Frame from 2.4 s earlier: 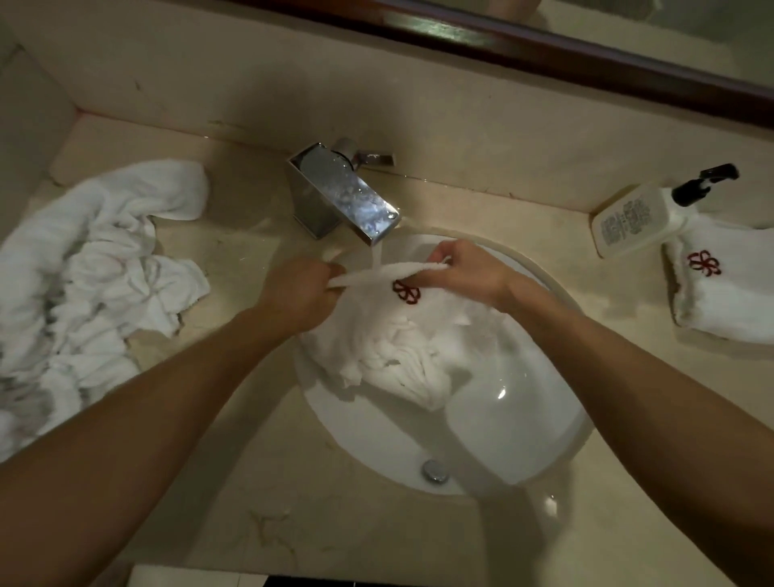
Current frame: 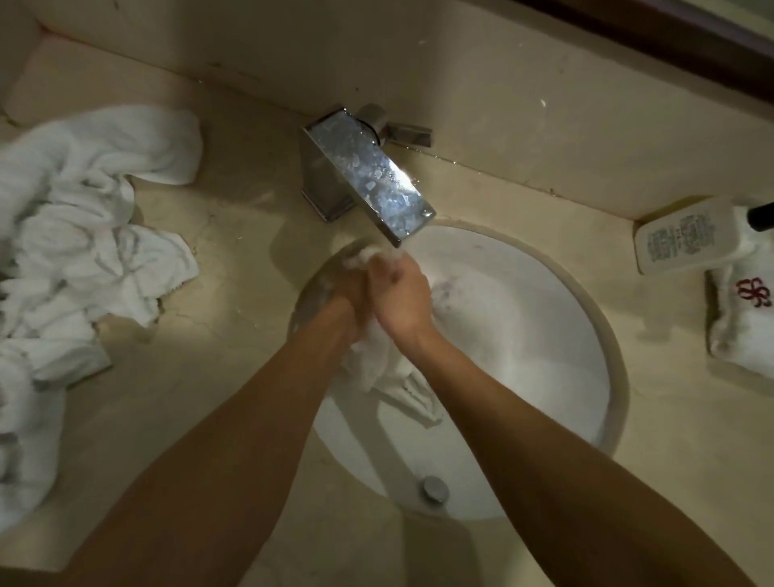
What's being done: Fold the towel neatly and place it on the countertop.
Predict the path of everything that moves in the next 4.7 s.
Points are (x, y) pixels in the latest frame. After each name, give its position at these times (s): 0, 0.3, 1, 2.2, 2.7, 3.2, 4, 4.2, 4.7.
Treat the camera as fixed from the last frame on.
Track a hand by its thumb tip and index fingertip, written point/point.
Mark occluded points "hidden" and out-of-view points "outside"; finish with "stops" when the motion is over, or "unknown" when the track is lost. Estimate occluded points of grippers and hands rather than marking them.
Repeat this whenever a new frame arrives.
wet white towel with red flower embroidery: (385, 357) (377, 352) (389, 357) (395, 353) (395, 319) (388, 307) (399, 313) (400, 305) (374, 303)
left hand: (376, 265)/(399, 281) (380, 256)/(382, 260) (367, 334)/(355, 312) (374, 309)/(376, 297) (387, 254)/(396, 270) (396, 260)/(404, 284) (380, 269)/(385, 285) (391, 267)/(382, 261) (355, 284)/(375, 281)
right hand: (370, 248)/(367, 261) (392, 265)/(379, 280) (411, 391)/(414, 326) (454, 323)/(457, 311) (395, 231)/(409, 232) (389, 230)/(376, 243) (389, 262)/(396, 266) (406, 272)/(388, 280) (369, 255)/(362, 257)

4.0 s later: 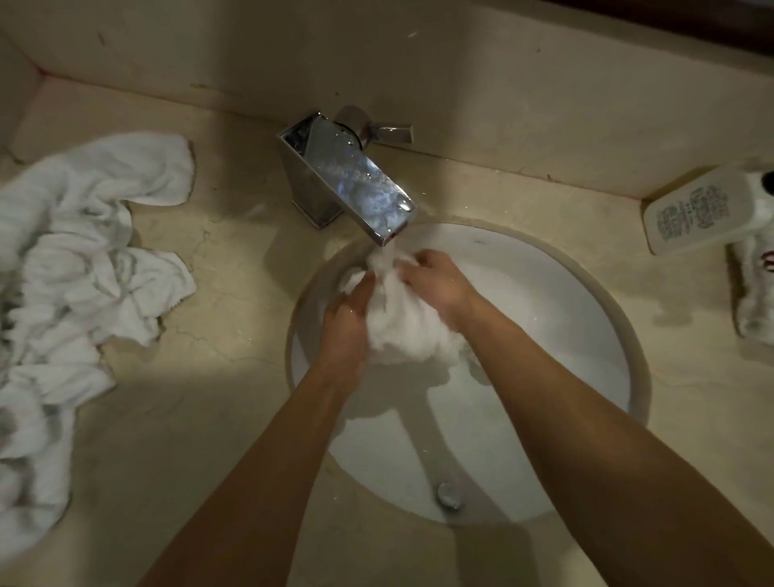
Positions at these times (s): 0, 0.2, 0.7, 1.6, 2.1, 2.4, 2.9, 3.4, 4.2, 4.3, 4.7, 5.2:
wet white towel with red flower embroidery: (399, 315) (400, 306) (371, 306) (374, 312) (398, 317) (379, 302) (400, 308) (402, 310) (416, 301) (410, 303) (393, 315) (403, 299)
left hand: (374, 271)/(383, 287) (387, 268)/(379, 264) (350, 288)/(372, 283) (314, 273)/(344, 278) (374, 254)/(372, 277) (356, 266)/(385, 275) (383, 256)/(398, 257) (374, 313)/(362, 300) (431, 263)/(407, 249) (401, 266)/(385, 247) (382, 283)/(348, 255) (404, 298)/(381, 252)
right hand: (385, 264)/(395, 268) (404, 273)/(388, 282) (362, 258)/(355, 260) (352, 262)/(342, 277) (394, 290)/(386, 296) (371, 234)/(356, 255) (391, 271)/(387, 272) (393, 279)/(389, 281) (414, 278)/(413, 266) (404, 282)/(400, 267) (364, 296)/(370, 274) (400, 272)/(390, 233)

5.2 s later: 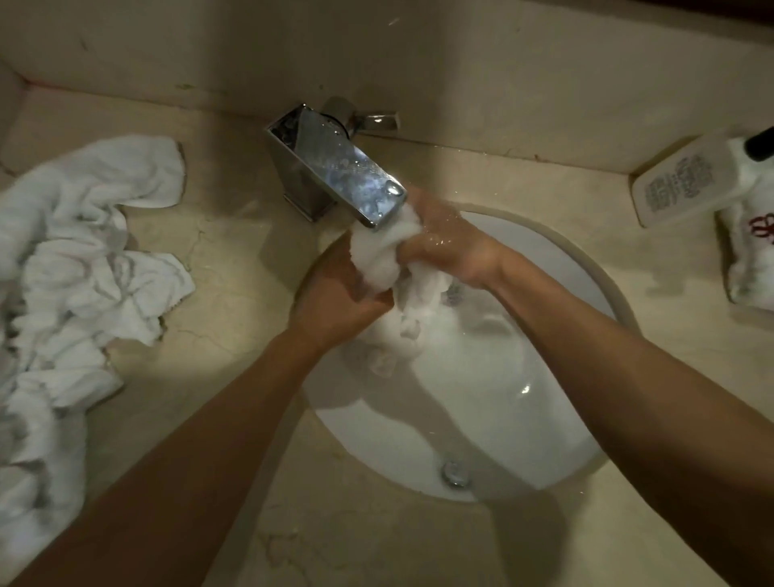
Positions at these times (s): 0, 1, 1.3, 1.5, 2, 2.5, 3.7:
wet white towel with red flower embroidery: (399, 284) (429, 284) (456, 288) (462, 307) (462, 288) (401, 314) (421, 319)
left hand: (400, 284)/(375, 240) (464, 292)/(458, 266) (493, 298)/(486, 269) (504, 293)/(495, 277) (506, 275)/(469, 251) (367, 245)/(367, 268) (405, 270)/(419, 284)
right hand: (394, 257)/(382, 221) (473, 212)/(445, 219) (432, 329)/(425, 316) (426, 344)/(438, 357) (380, 359)/(397, 320) (415, 357)/(409, 317) (454, 296)/(448, 291)

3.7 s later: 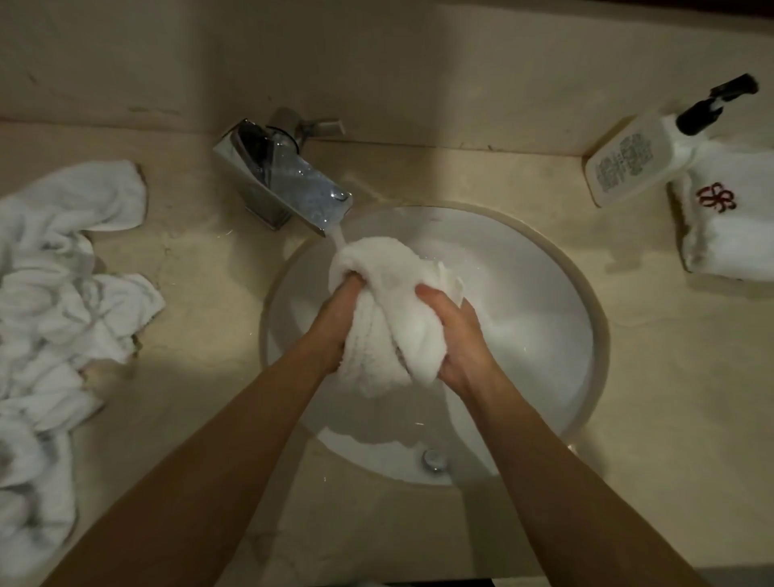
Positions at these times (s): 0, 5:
wet white towel with red flower embroidery: (389, 315) (313, 283)
right hand: (418, 290)/(415, 285) (282, 314)/(314, 269)

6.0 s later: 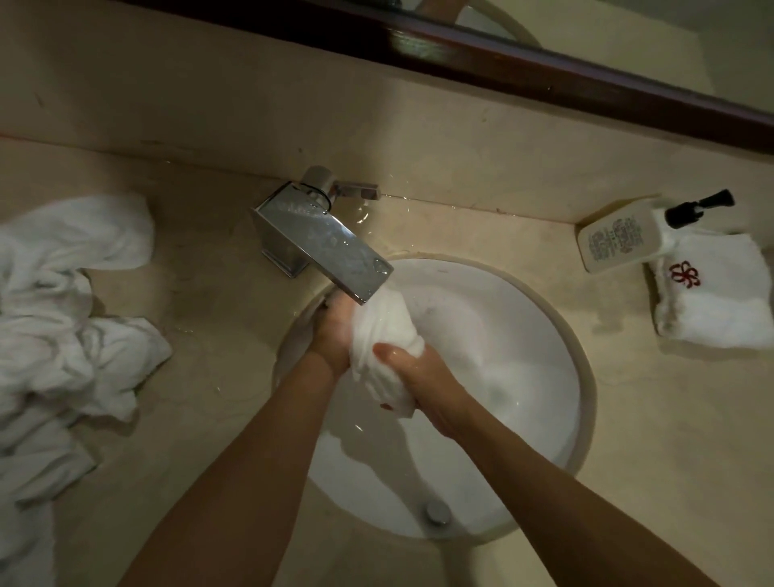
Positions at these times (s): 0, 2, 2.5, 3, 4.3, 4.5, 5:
wet white towel with red flower embroidery: (385, 345) (334, 359) (397, 348) (406, 341) (408, 361) (427, 341) (434, 375)
left hand: (351, 292)/(363, 297) (363, 358)/(318, 350) (378, 341)/(369, 325) (396, 309)/(403, 326) (412, 323)/(424, 348) (415, 331)/(386, 292) (438, 346)/(420, 334)
right hand: (371, 342)/(371, 343) (322, 297)/(343, 286) (398, 347)/(392, 331) (433, 318)/(446, 302) (422, 324)/(441, 322) (450, 310)/(454, 314) (461, 340)/(454, 350)

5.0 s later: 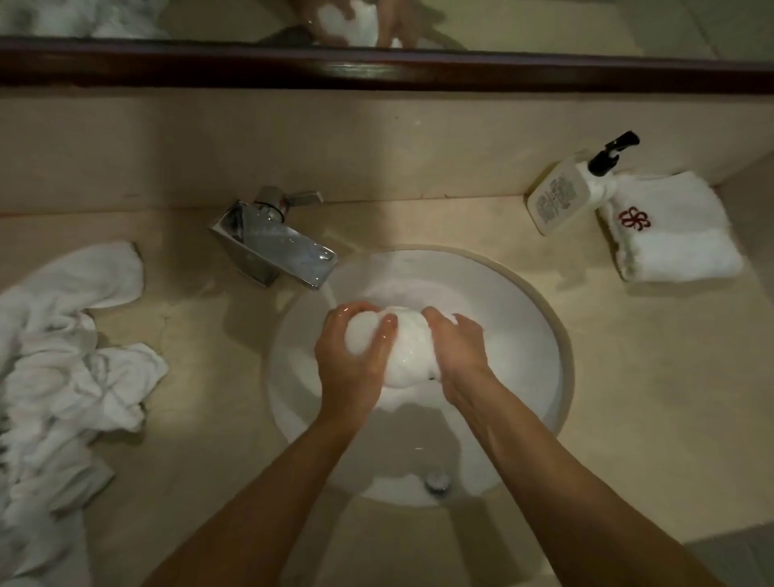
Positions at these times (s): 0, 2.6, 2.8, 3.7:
wet white towel with red flower embroidery: (399, 346) (379, 336) (397, 350) (410, 344)
left hand: (390, 315)/(375, 309) (377, 334)/(343, 285) (409, 360)/(389, 296) (394, 325)/(370, 284)
right hand: (423, 313)/(420, 324) (405, 325)/(390, 329) (409, 342)/(393, 344) (440, 322)/(428, 325)

